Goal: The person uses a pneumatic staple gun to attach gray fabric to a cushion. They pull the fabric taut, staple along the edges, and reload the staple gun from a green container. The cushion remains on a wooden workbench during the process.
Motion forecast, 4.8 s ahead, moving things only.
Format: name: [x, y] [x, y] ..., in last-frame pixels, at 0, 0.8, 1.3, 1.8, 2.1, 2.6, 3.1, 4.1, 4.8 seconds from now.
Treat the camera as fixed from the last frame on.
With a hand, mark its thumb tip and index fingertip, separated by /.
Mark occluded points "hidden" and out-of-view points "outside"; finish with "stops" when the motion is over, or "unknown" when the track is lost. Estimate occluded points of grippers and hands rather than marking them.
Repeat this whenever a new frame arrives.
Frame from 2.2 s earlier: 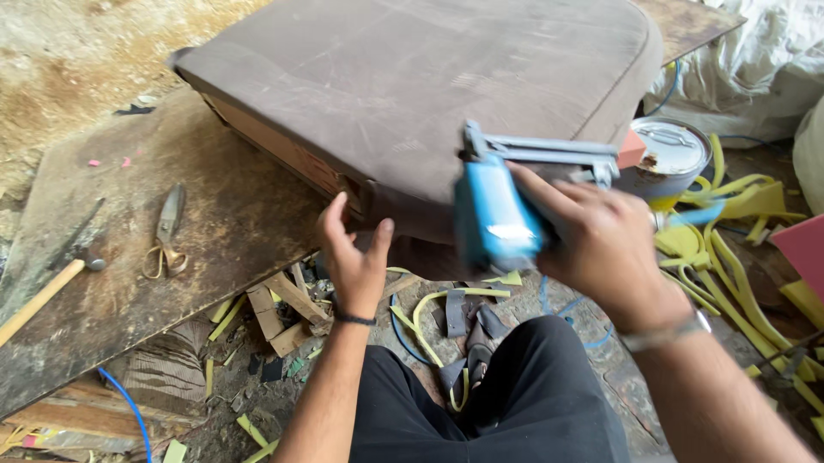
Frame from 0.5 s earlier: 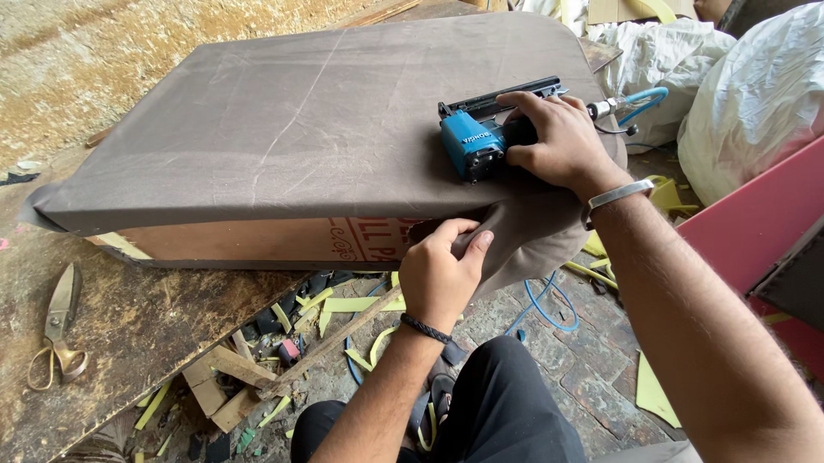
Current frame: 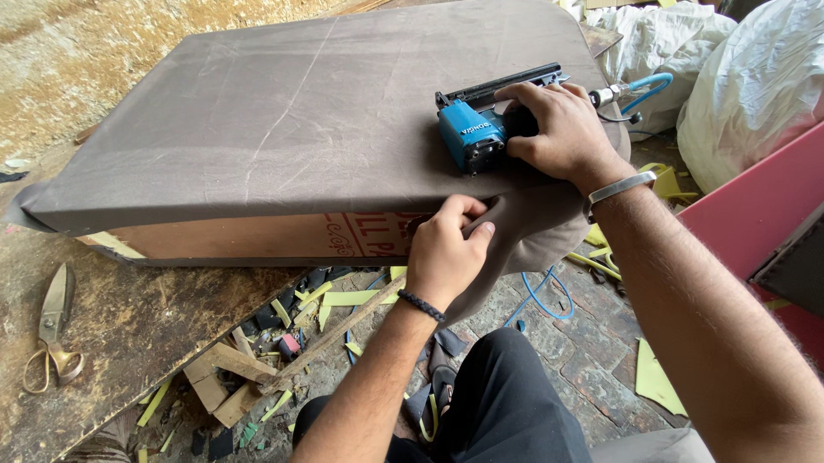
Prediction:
blue pneumatic staple gun: [497, 121] [496, 122] [495, 125] [501, 121] [501, 121] [501, 121] [505, 135] [532, 257] [545, 342]
gray fabric-covered cushion: [348, 135] [353, 139] [351, 142] [348, 139] [346, 137] [332, 142] [317, 141] [319, 142] [353, 139]
left hand: [487, 222]/[479, 216] [479, 223]/[463, 197] [480, 212]/[475, 214] [487, 220]/[468, 222] [486, 222]/[461, 228] [455, 213]/[437, 214] [460, 211]/[428, 213] [457, 208]/[417, 210] [494, 251]/[456, 234]
right hand: [514, 148]/[502, 93] [513, 149]/[500, 100] [522, 145]/[511, 96] [498, 217]/[487, 199] [493, 213]/[494, 199] [488, 208]/[493, 193] [511, 172]/[506, 99] [556, 301]/[532, 237] [560, 381]/[545, 314]

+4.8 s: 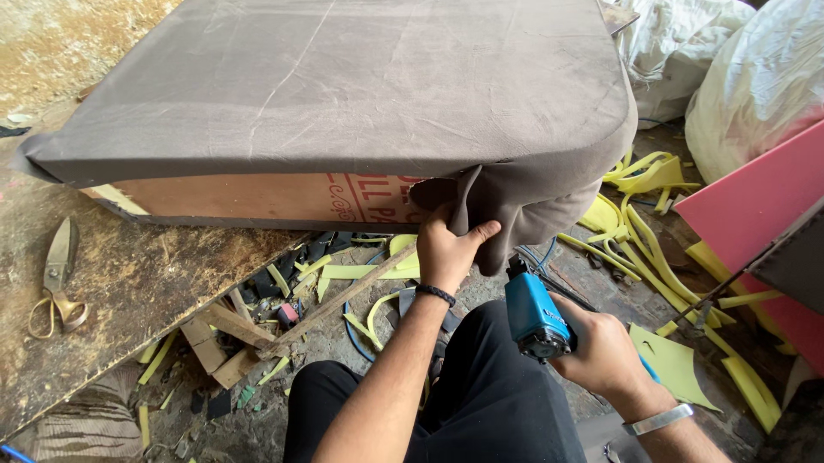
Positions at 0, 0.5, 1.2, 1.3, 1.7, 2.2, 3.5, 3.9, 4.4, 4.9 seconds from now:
blue pneumatic staple gun: [541, 315] [540, 311] [538, 264] [539, 264] [543, 265] [521, 272] [532, 244] [530, 238] [531, 232] [497, 366]
gray fabric-covered cushion: [360, 100] [362, 107] [356, 106] [356, 106] [354, 103] [358, 109] [340, 96] [337, 96] [340, 97] [349, 103]
left hand: [497, 224]/[459, 207] [484, 220]/[455, 219] [473, 205]/[457, 204] [473, 203]/[457, 203] [474, 205]/[456, 201] [472, 206]/[452, 200] [451, 200]/[447, 205] [465, 195]/[450, 201] [465, 196]/[450, 205] [461, 205]/[446, 205]
right hand: [553, 354]/[543, 289] [558, 349]/[545, 285] [558, 297]/[536, 237] [560, 299]/[542, 244] [547, 303]/[549, 260] [519, 301]/[523, 271] [553, 280]/[533, 220] [554, 273]/[534, 210] [557, 261]/[538, 203] [503, 394]/[490, 340]

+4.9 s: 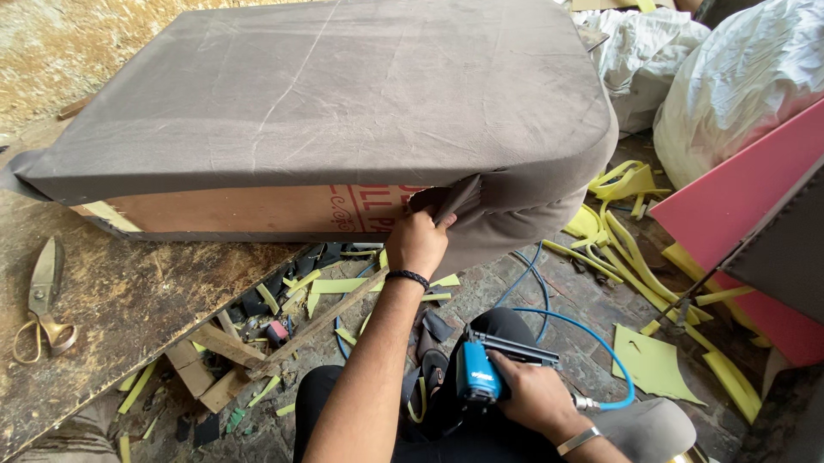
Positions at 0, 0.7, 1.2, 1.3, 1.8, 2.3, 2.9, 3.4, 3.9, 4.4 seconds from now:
blue pneumatic staple gun: [496, 370] [521, 285] [524, 258] [525, 282] [488, 360] [489, 359] [487, 358] [488, 357] [485, 358] [547, 339]
left hand: [455, 214]/[441, 215] [436, 211]/[434, 211] [436, 211]/[435, 207] [440, 211]/[434, 210] [450, 218]/[436, 225] [458, 225]/[446, 230] [466, 228]/[454, 231] [448, 214]/[433, 220] [492, 209]/[458, 199] [492, 213]/[465, 195]
right hand: [502, 398]/[487, 345] [537, 316]/[515, 265] [542, 289]/[526, 242] [544, 308]/[520, 260] [496, 382]/[485, 348] [495, 381]/[483, 344] [494, 378]/[484, 341] [493, 380]/[483, 342] [490, 380]/[481, 344] [546, 345]/[542, 308]

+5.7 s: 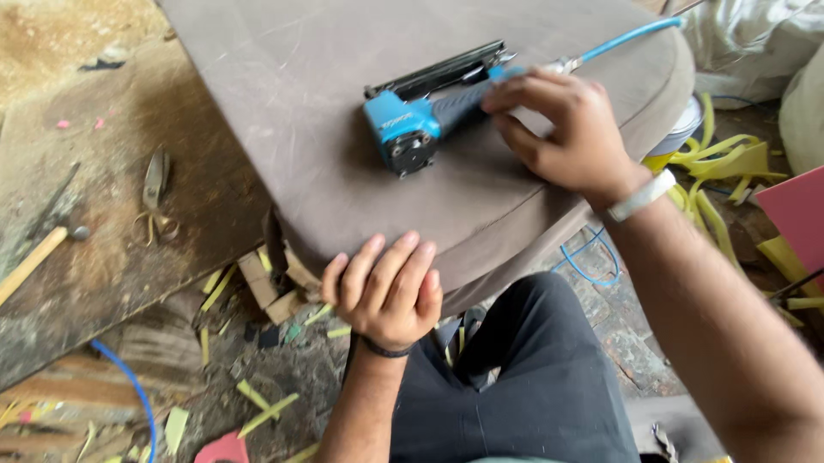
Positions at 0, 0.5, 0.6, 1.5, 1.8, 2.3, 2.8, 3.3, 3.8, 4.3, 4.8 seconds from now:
blue pneumatic staple gun: [435, 113] [261, 106] [261, 106] [261, 106] [261, 106] [261, 106] [261, 106] [261, 106] [228, 107] [414, 172] [580, 212]
gray fabric-covered cushion: [425, 109] [367, 100] [340, 105] [326, 95] [330, 99] [333, 98] [330, 103] [326, 99] [321, 91] [315, 98] [312, 106]
left hand: [433, 266]/[426, 242] [209, 245]/[227, 231] [132, 220]/[163, 213] [456, 221]/[463, 217] [483, 229]/[471, 238] [460, 198]/[440, 145] [476, 190]/[463, 112] [494, 232]/[495, 190] [518, 223]/[510, 181] [519, 226]/[517, 182] [504, 237]/[498, 191]
right hand: [506, 126]/[497, 104] [355, 242]/[361, 181] [316, 286]/[288, 215] [506, 208]/[497, 194] [488, 229]/[503, 216] [495, 219]/[498, 207] [488, 196]/[492, 198] [498, 190]/[510, 195] [283, 170]/[244, 89] [419, 223]/[399, 149] [554, 230]/[553, 234]

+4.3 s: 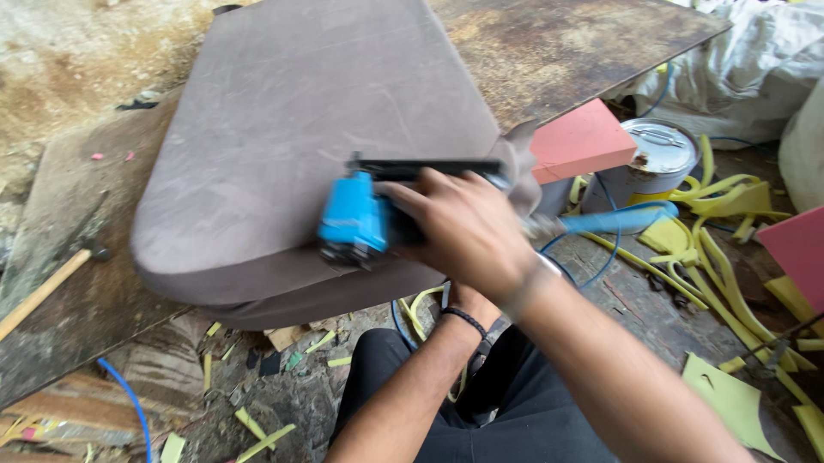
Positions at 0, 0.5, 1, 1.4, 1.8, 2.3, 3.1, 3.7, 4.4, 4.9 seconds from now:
blue pneumatic staple gun: [393, 212] [556, 250] [553, 241] [541, 252] [528, 265] [507, 284] [482, 294] [454, 307] [435, 306] [425, 309]
gray fabric-covered cushion: [322, 141] [319, 148] [322, 153] [323, 155] [331, 159] [329, 162] [328, 163] stops
left hand: [509, 261]/[506, 219] [496, 271]/[490, 228] [500, 274]/[493, 233] [487, 284]/[492, 251] [454, 318]/[465, 295] [451, 296]/[455, 255] [451, 317]/[448, 270] [414, 305]/[414, 264] [413, 306]/[398, 260] [425, 309]/[401, 267]
right hand: [406, 256]/[389, 190] [540, 266]/[539, 269] [529, 252]/[535, 261] [517, 263]/[525, 270] [506, 282]/[508, 279] [490, 310]/[498, 302] [470, 314]/[480, 313] [446, 329]/[455, 307] [434, 324]/[448, 286] [416, 323]/[434, 306]

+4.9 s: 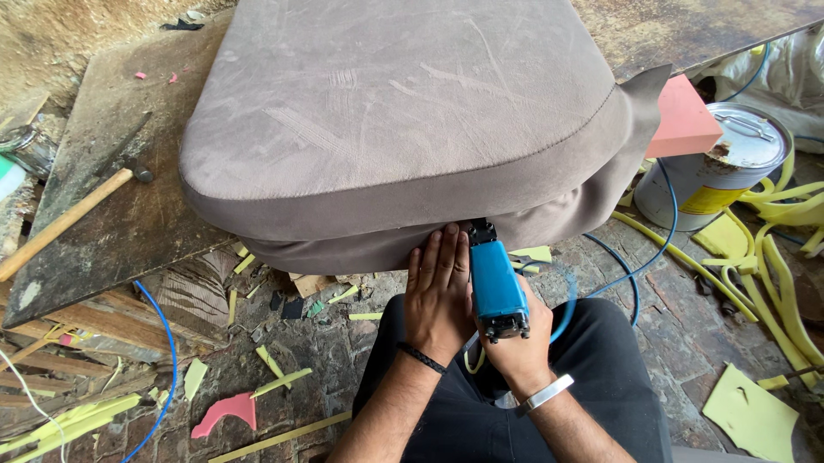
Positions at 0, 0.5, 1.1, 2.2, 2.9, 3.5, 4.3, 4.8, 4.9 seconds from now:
blue pneumatic staple gun: [496, 283] [480, 284] [453, 287] [561, 308] [429, 101] [406, 95] [418, 136] [314, 88] [312, 91]
gray fabric-covered cushion: [402, 108] [406, 115] [409, 117] [409, 53] stops
left hand: [477, 282]/[459, 233] [438, 280]/[433, 234] [427, 281]/[433, 271] [502, 320]/[493, 252] [370, 148]/[333, 91] [365, 143]/[336, 138] [285, 165]/[281, 154] [265, 179]/[233, 143] [267, 180]/[235, 145]
right hand: [469, 295]/[490, 280] [455, 303]/[468, 287] [440, 306]/[451, 269] [547, 325]/[519, 285] [418, 100]/[395, 83] [397, 63]/[394, 78] [419, 109]/[418, 119] [308, 63]/[311, 76] [305, 65]/[311, 82]

